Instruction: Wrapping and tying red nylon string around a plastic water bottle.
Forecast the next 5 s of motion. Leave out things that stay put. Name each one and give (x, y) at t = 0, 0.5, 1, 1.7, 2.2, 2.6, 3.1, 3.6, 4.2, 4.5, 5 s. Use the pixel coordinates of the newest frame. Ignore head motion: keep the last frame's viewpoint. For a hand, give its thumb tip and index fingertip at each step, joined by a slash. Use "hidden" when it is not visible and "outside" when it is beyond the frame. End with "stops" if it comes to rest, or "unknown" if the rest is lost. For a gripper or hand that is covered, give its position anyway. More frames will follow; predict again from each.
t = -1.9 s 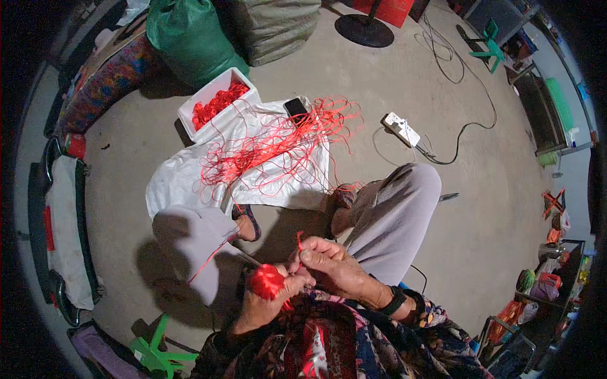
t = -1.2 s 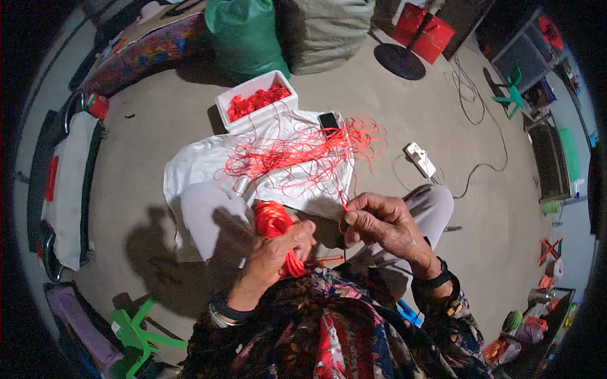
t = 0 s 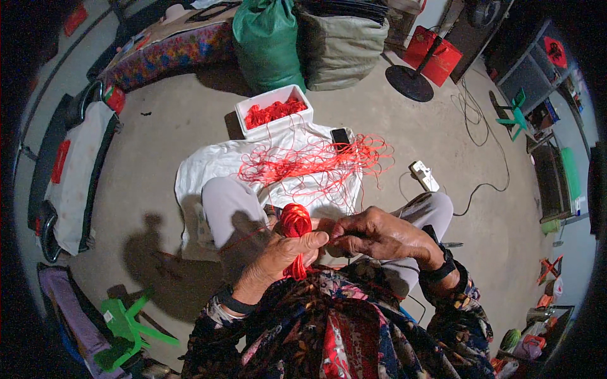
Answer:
red nylon string bundle: (296, 228) (300, 231) (316, 227) (333, 224) (325, 234) (317, 225) (314, 252) (334, 297) (334, 300) (335, 296) (327, 305)
left hand: (326, 233)/(312, 241) (328, 242)/(313, 249) (347, 261)/(349, 240) (332, 240)/(325, 236) (347, 253)/(333, 245) (336, 229)/(324, 240) (340, 252)/(329, 252) (346, 291)/(339, 280) (340, 299)/(339, 283) (326, 303)/(337, 282) (325, 289)/(334, 285)
right hand: (344, 244)/(338, 242) (353, 244)/(349, 238) (350, 252)/(347, 239) (352, 264)/(356, 260) (345, 242)/(338, 244) (336, 251)/(334, 248) (339, 243)/(328, 244) (344, 268)/(333, 262) (343, 267)/(341, 269) (351, 269)/(348, 270) (344, 273)/(339, 272)

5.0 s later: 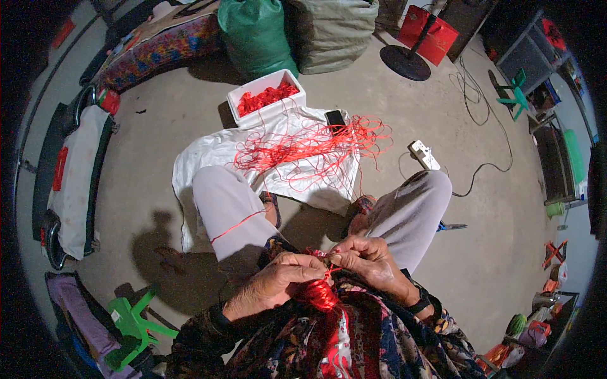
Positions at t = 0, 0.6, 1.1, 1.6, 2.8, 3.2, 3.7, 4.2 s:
red nylon string bundle: (320, 293) (311, 301) (311, 303) (311, 297) (309, 309) (301, 311) (294, 303) (291, 292)
left hand: (316, 277)/(327, 272) (312, 271)/(319, 282) (313, 279)/(323, 283) (307, 291)/(312, 269) (307, 274)/(307, 283) (292, 275)/(296, 280) (281, 270)/(282, 280) (278, 264)/(283, 276)
right hand: (336, 259)/(332, 258) (326, 264)/(321, 265) (324, 265)/(320, 267) (315, 279)/(311, 276) (353, 242)/(353, 239) (338, 293)/(333, 289) (334, 289)/(324, 282) (340, 277)/(336, 270)

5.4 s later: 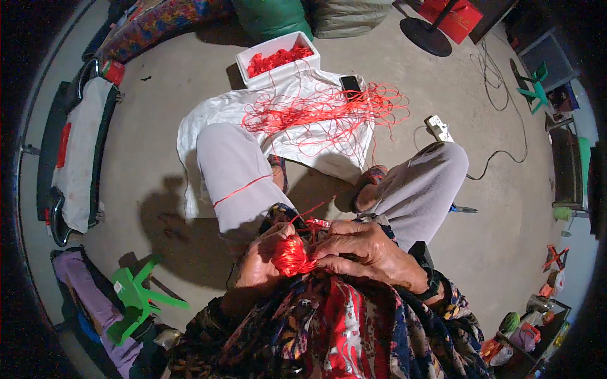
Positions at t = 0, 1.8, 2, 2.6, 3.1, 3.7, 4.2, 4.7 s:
red nylon string bundle: (292, 257) (300, 288) (302, 290) (298, 287) (306, 286) (312, 280) (312, 276) (320, 259)
left hand: (279, 233)/(287, 233) (308, 257)/(310, 261) (308, 254)/(309, 263) (297, 253)/(306, 250) (306, 265)/(303, 262) (307, 260)/(307, 256) (301, 258)/(299, 256) (301, 264)/(294, 261)
right hand: (328, 266)/(324, 257) (326, 253)/(326, 244) (324, 249)/(322, 240) (311, 275)/(309, 267) (317, 258)/(313, 255) (319, 266)/(309, 260) (321, 254)/(317, 248) (338, 260)/(332, 239)

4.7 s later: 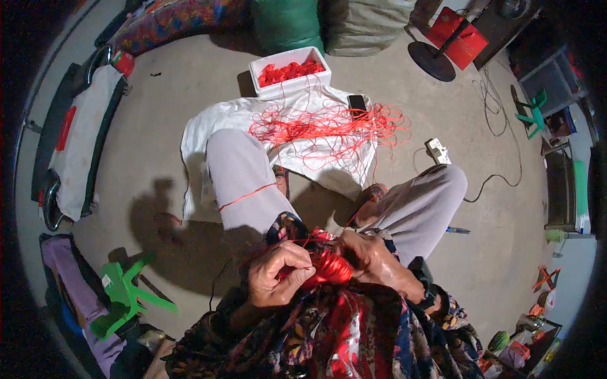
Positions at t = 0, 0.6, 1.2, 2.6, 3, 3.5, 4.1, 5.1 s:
red nylon string bundle: (328, 266) (312, 277) (305, 280) stops
left hand: (311, 269)/(305, 266) (302, 245)/(301, 249) (301, 244)/(306, 253) (293, 248)/(300, 251) (292, 251)/(298, 255) (308, 258)/(309, 259) (319, 263)/(317, 265) (316, 262)/(318, 261)
right hand: (344, 269)/(340, 248) (346, 267)/(340, 270) (352, 254)/(344, 257) (336, 264)/(328, 263) (339, 281)/(333, 281) (347, 271)/(342, 270) (332, 256)/(332, 250) (324, 251)/(325, 248)

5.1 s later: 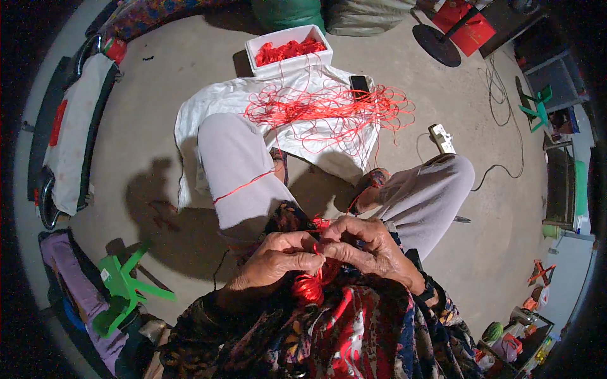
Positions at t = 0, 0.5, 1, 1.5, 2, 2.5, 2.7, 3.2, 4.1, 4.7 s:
left hand: (318, 261)/(320, 258) (316, 261)/(318, 255) (315, 261)/(316, 256) (315, 258)/(309, 256) (312, 257)/(310, 253) (310, 258)/(306, 253) (312, 258)/(305, 254) (315, 266)/(310, 262) (303, 264)/(309, 259) (306, 257)/(306, 257)
right hand: (327, 251)/(328, 247) (328, 264)/(318, 252) (330, 258)/(324, 254) (328, 268)/(325, 261) (323, 271)/(323, 260) (323, 272)/(322, 262) (321, 270)/(322, 260) (324, 255)/(321, 247) (322, 262)/(314, 259) (328, 263)/(320, 263)

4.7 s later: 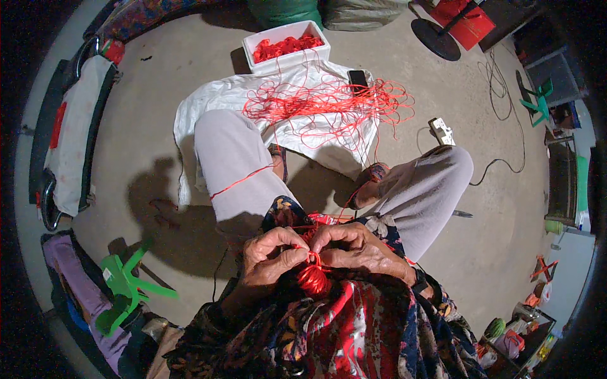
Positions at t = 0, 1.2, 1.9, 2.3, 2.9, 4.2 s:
left hand: (303, 251)/(303, 251) (302, 256)/(302, 256) (309, 263)/(304, 258) (308, 256)/(304, 258) (307, 259)/(305, 256) (293, 260)/(294, 255)
right hand: (324, 258)/(316, 258) (337, 259)/(320, 258) (329, 260)/(319, 259) (321, 264)/(315, 260) (319, 260)/(317, 255) (327, 253)/(327, 247)

